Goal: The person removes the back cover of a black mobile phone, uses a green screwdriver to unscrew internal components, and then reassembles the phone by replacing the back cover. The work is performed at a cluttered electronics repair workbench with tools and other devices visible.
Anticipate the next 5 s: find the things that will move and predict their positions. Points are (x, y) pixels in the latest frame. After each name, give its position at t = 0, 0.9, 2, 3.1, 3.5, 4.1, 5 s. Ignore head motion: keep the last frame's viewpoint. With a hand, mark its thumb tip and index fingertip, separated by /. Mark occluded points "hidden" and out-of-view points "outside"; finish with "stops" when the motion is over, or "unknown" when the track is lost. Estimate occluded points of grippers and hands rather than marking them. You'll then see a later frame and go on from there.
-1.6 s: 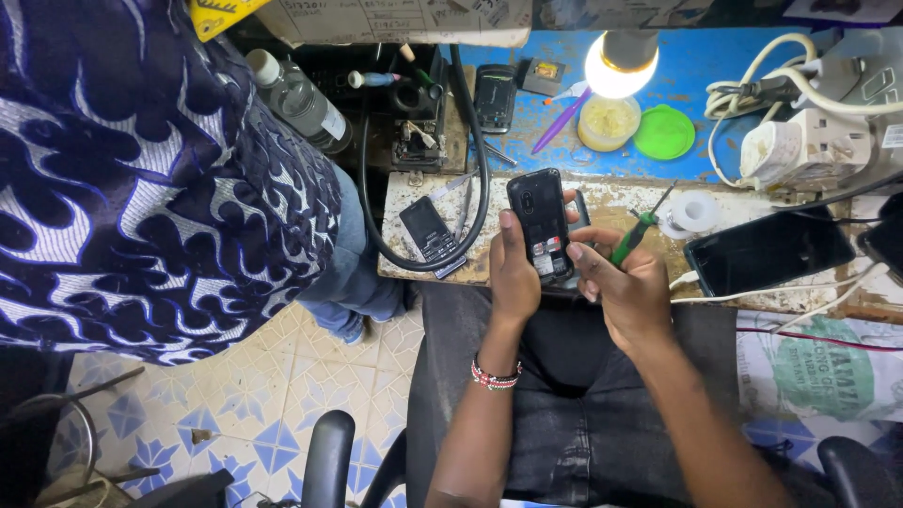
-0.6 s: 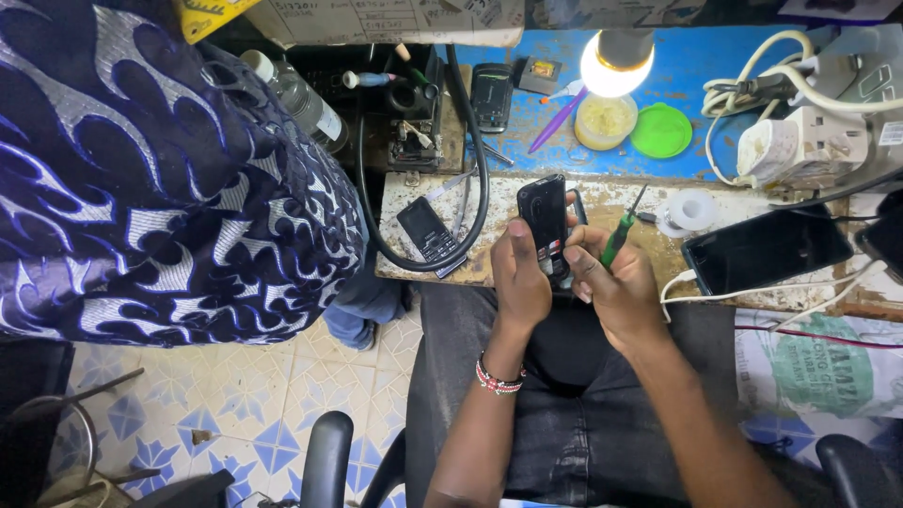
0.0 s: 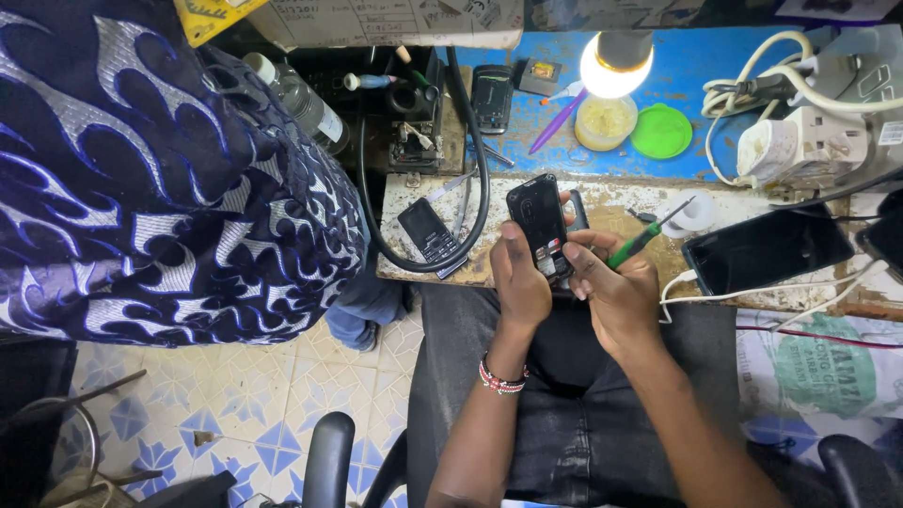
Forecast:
green screwdriver: (645, 236) (627, 225) (653, 252) (620, 270) (625, 265) (623, 266) (631, 268)
left hand: (499, 222)/(562, 202) (524, 222)/(579, 214) (528, 210)/(579, 224) (513, 210)/(566, 208) (524, 218)/(576, 229) (525, 218)/(572, 226) (518, 217)/(570, 212)
right hand: (566, 245)/(570, 237) (569, 241)/(572, 232) (652, 273)/(657, 235) (635, 294)/(645, 277) (648, 274)/(650, 257) (641, 277)/(646, 261) (650, 290)/(656, 274)

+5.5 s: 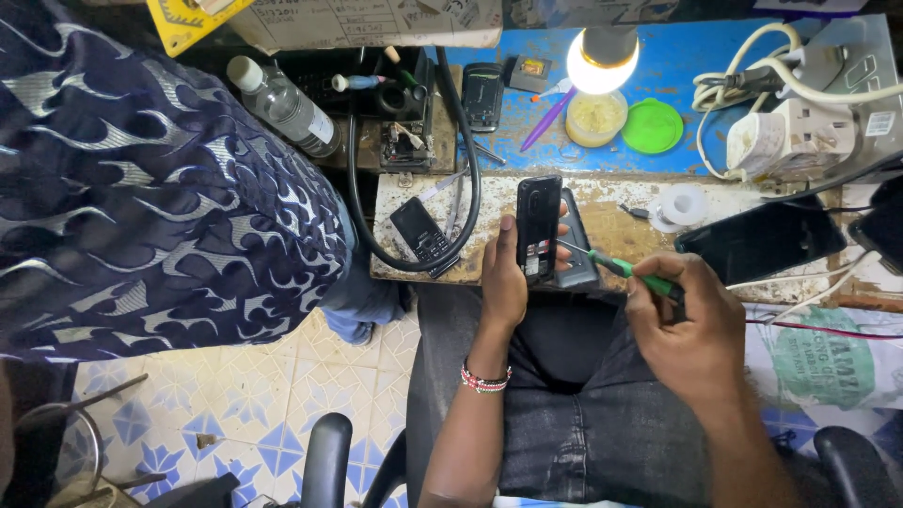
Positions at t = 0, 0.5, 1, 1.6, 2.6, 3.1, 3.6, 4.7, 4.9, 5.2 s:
black mobile phone with open back: (538, 227) (538, 227) (532, 228) (541, 231) (552, 231) (554, 230) (585, 218) stops
green screwdriver: (621, 267) (618, 265) (617, 266) (638, 258) (616, 247) (620, 251) (620, 266) (558, 283) (557, 287) (573, 280)
left hand: (507, 216)/(562, 212) (509, 218)/(561, 210) (505, 217)/(556, 209) (506, 212)/(566, 215) (522, 229)/(557, 215) (518, 227)/(571, 217) (580, 235)/(557, 208) (570, 234)/(572, 230) stops
right hand: (637, 288)/(642, 271) (640, 274)/(646, 251) (637, 285)/(637, 267) (586, 267)/(586, 252) (572, 246)/(576, 237) (572, 265)/(587, 248) (600, 255)/(612, 237) (577, 253)/(586, 240) (577, 256)/(586, 244) (585, 257)/(594, 241)

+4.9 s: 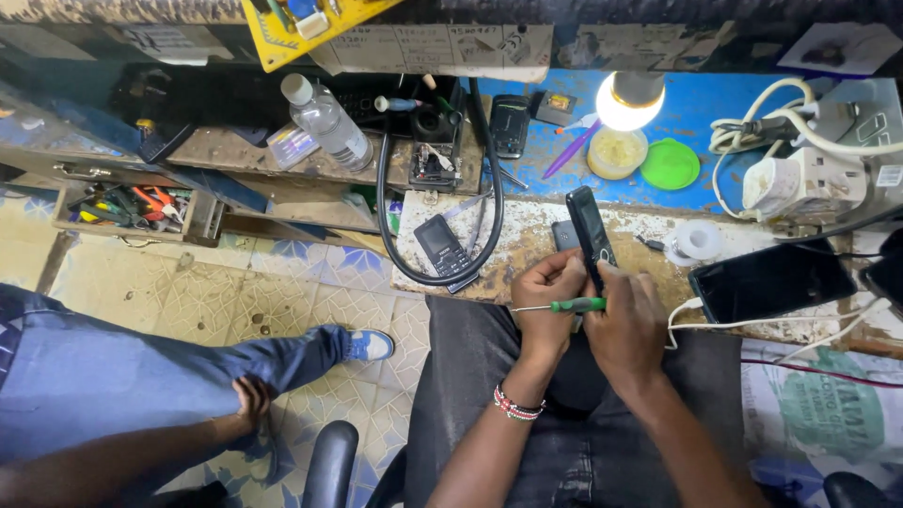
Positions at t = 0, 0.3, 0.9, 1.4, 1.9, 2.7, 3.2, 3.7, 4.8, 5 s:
black mobile phone with open back: (593, 240) (596, 240) (598, 241) (598, 243) (586, 259) (549, 254) (543, 265) (538, 272) stops
green screwdriver: (570, 305) (586, 299) (585, 303) (580, 309) (675, 278) (589, 272) (606, 296) (599, 302) (600, 307) (607, 311)
left hand: (584, 259)/(586, 253) (586, 253)/(588, 251) (588, 257)/(589, 255) (586, 257)/(587, 255) (545, 248)/(603, 234) (524, 234)/(573, 219) (530, 237)/(568, 250) (522, 236)/(556, 262) (526, 238)/(557, 265) (527, 242)/(558, 269)
right hand: (590, 277)/(600, 266) (598, 278)/(608, 263) (594, 276)/(606, 267) (595, 280)/(608, 269) (608, 281)/(605, 277) (612, 297)/(620, 283) (617, 303)/(628, 294) (614, 313)/(623, 302) (617, 325)/(622, 300) (615, 325)/(628, 309)

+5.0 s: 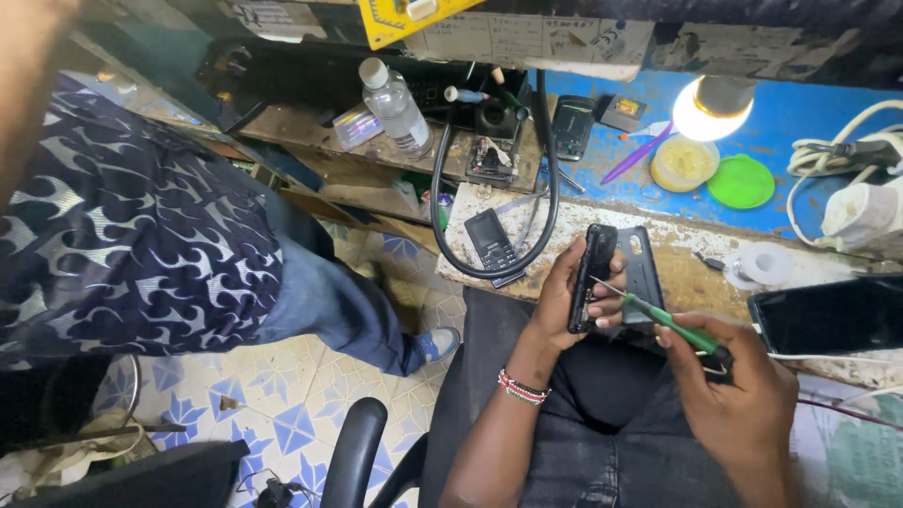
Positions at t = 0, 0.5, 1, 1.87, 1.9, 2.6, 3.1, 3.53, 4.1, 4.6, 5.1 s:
green screwdriver: (663, 317) (655, 326) (656, 327) (650, 320) (651, 320) (653, 320) (654, 321) (659, 326) (650, 331) stops
left hand: (585, 240)/(614, 271) (588, 241)/(617, 272) (596, 246)/(621, 275) (588, 236)/(616, 266) (589, 236)/(616, 265) (586, 236)/(614, 267) (585, 239)/(614, 270) (583, 239)/(612, 270) (571, 241)/(645, 253) stops
right hand: (671, 333)/(687, 318) (664, 347)/(680, 322) (678, 327)/(684, 348) (671, 331)/(681, 306) (674, 327)/(681, 303) (671, 328)/(679, 308) (673, 341)/(684, 318) (676, 342)/(679, 327) (667, 355)/(670, 330) (664, 352)/(670, 328) (663, 347)/(672, 318)

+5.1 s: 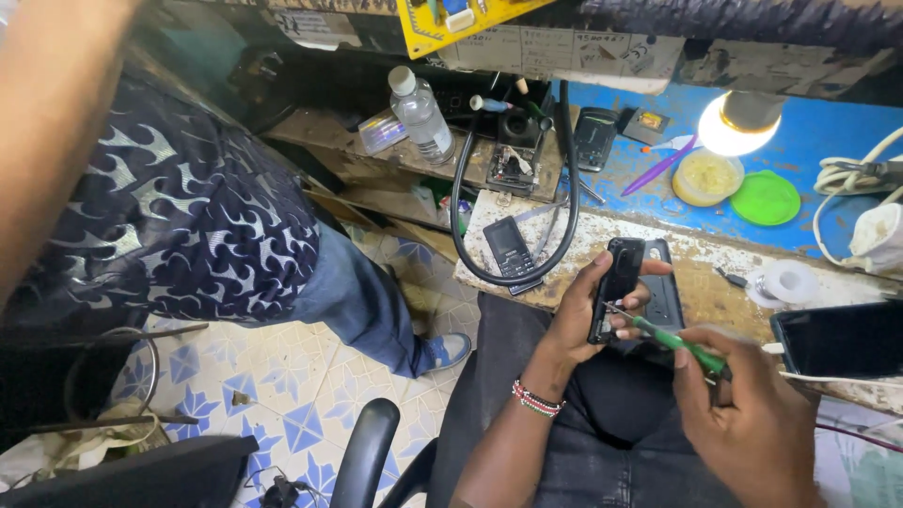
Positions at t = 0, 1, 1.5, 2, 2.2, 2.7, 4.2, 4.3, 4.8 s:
green screwdriver: (669, 340) (671, 338) (667, 354) (651, 365) (649, 369) (653, 366) (661, 371) (659, 369) (668, 367)
left hand: (611, 254)/(669, 268) (611, 254)/(669, 269) (602, 248)/(663, 264) (597, 244)/(656, 259) (600, 245)/(655, 261) (605, 243)/(654, 262) (608, 258)/(660, 259) (606, 256)/(660, 256) (598, 253)/(658, 251)
right hand: (685, 362)/(695, 333) (689, 365)/(694, 337) (694, 378)/(701, 359) (669, 389)/(671, 368) (667, 377)/(675, 393) (659, 385)/(665, 357) (682, 385)/(677, 366) (674, 397)/(677, 364) (679, 392)/(679, 367)

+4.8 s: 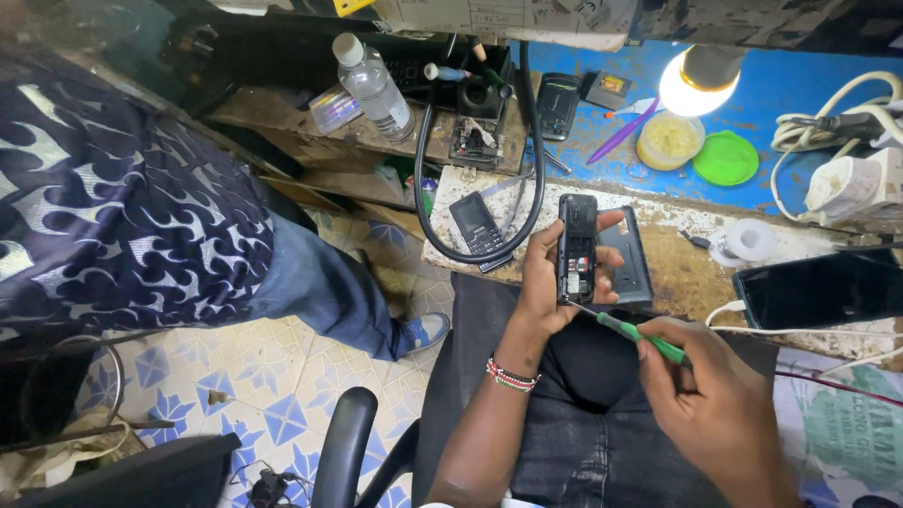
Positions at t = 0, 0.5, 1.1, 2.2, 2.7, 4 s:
green screwdriver: (635, 333) (691, 288) (664, 324) (647, 345) (657, 340) (648, 328)
left hand: (562, 223)/(621, 218) (587, 229)/(638, 233) (576, 223)/(642, 239) (561, 224)/(624, 223) (567, 223)/(629, 225) (573, 223)/(623, 225)
right hand: (645, 357)/(645, 332) (699, 309)/(712, 287) (685, 344)/(693, 324) (659, 379)/(656, 346) (671, 365)/(674, 338) (645, 332)/(643, 315)

